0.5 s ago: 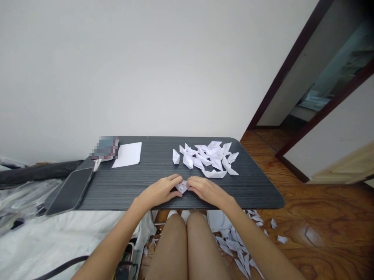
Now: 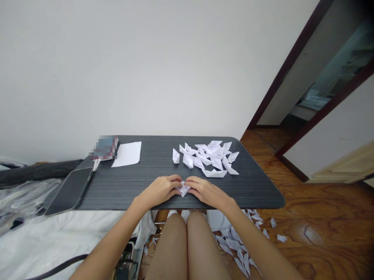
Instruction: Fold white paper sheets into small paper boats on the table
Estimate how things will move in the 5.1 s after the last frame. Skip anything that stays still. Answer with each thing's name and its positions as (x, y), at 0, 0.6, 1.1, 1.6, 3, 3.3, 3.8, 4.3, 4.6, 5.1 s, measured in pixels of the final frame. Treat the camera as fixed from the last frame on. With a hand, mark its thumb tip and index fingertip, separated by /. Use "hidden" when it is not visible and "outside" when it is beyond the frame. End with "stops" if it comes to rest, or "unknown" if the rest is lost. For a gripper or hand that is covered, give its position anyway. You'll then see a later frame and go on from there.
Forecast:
small white paper boat: (183, 189) (186, 184) (186, 183) (185, 180) (189, 187) (190, 178) (186, 174) (194, 170) stops
white paper sheet: (128, 154) (128, 154) (128, 154) (128, 154) (128, 154) (128, 154) (128, 154) (128, 154) (126, 154) (145, 165)
left hand: (181, 191)/(183, 189) (183, 189)/(185, 188) (185, 185)/(181, 175) (186, 183)/(188, 183) (182, 189)/(185, 195) (172, 178)/(178, 178) (177, 174)/(180, 181) (140, 162)/(136, 156) (136, 160)/(136, 160) (144, 149)/(147, 154)
right hand: (190, 190)/(184, 189) (191, 188)/(189, 190) (191, 183)/(196, 183) (191, 178)/(189, 177) (203, 180)/(199, 196) (206, 177)/(196, 175) (195, 179)/(185, 170) (203, 176)/(196, 162) (201, 177)/(192, 166) (188, 172)/(188, 155)

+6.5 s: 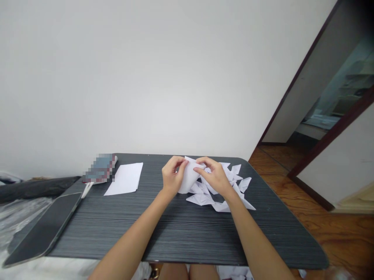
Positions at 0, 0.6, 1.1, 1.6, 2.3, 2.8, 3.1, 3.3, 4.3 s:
white paper sheet: (189, 176) (194, 177) (194, 179) (194, 177) (177, 165) (185, 158) (178, 167) (191, 177) (201, 169)
left hand: (187, 162)/(188, 164) (190, 164)/(191, 162) (187, 162)/(187, 162) (183, 161)/(184, 161) (163, 151)/(163, 150) (184, 171)/(194, 167) (190, 172)/(201, 170) (178, 165)/(187, 168) (186, 160)/(186, 161)
right hand: (195, 168)/(195, 165) (198, 167)/(198, 168) (199, 166)/(198, 160) (197, 169)/(194, 169) (187, 177)/(186, 180) (203, 168)/(199, 171) (197, 173)/(193, 176) (198, 172)/(195, 175) (202, 163)/(200, 156)

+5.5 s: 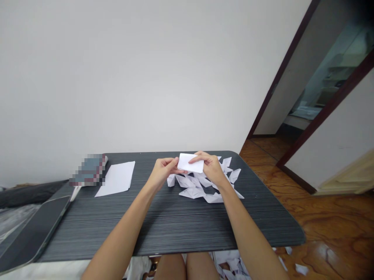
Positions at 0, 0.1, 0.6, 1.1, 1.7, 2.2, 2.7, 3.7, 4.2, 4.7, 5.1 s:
white paper sheet: (191, 163) (191, 162) (189, 161) (187, 171) (189, 172) (190, 173) (190, 174) (190, 175) (185, 173) (184, 164) (191, 163)
left hand: (180, 159)/(184, 165) (181, 161)/(185, 164) (180, 161)/(183, 160) (181, 166)/(184, 167) (184, 166)/(185, 167) (184, 166)/(185, 172) (184, 167)/(186, 168) (185, 167)/(184, 177) (179, 162)/(178, 171) (173, 157)/(177, 162) (182, 166)/(185, 156)
right hand: (195, 163)/(189, 163) (196, 163)/(190, 164) (201, 164)/(190, 165) (191, 164)/(189, 163) (194, 160)/(193, 162) (194, 160)/(193, 163) (193, 161)/(192, 164) (189, 160)/(188, 167) (186, 165)/(185, 173) (190, 158)/(187, 164) (196, 154)/(196, 165)

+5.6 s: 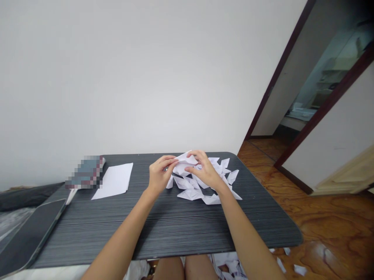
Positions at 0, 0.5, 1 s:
right hand: (186, 168)/(187, 157) (188, 162)/(189, 162) (188, 162)/(193, 163)

